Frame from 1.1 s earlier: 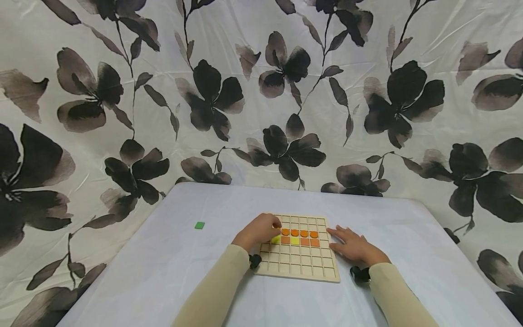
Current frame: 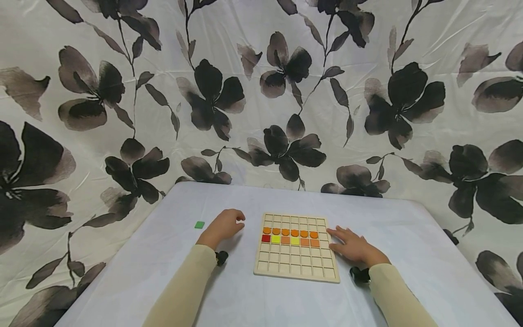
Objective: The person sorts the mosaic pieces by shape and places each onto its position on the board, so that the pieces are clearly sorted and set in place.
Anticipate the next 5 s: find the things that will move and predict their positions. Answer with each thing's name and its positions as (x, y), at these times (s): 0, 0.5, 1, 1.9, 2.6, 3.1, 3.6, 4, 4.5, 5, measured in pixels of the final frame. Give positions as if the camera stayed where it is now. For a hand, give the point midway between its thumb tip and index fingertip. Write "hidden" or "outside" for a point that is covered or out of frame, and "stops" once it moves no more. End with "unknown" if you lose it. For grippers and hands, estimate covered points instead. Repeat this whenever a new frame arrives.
green square mosaic tile: (199, 224) (199, 224) hidden hidden hidden hidden (210, 219) (222, 219) (234, 220) (246, 222)
left hand: (237, 222) (224, 222) (215, 218) (205, 223) (197, 225) (195, 226) (206, 220) (219, 219) (231, 223) (244, 225)

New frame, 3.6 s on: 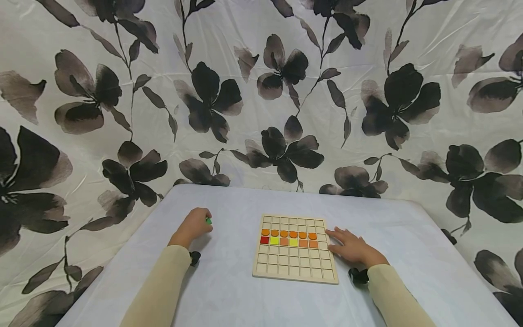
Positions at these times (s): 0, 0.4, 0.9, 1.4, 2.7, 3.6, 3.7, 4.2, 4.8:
green square mosaic tile: (208, 221) (220, 221) (232, 222) (244, 224) (284, 234) (308, 240) (309, 240) (317, 243) (325, 244)
left hand: (204, 222) (217, 221) (230, 225) (243, 227) (278, 234) (302, 239) (303, 239) (311, 241) (318, 243)

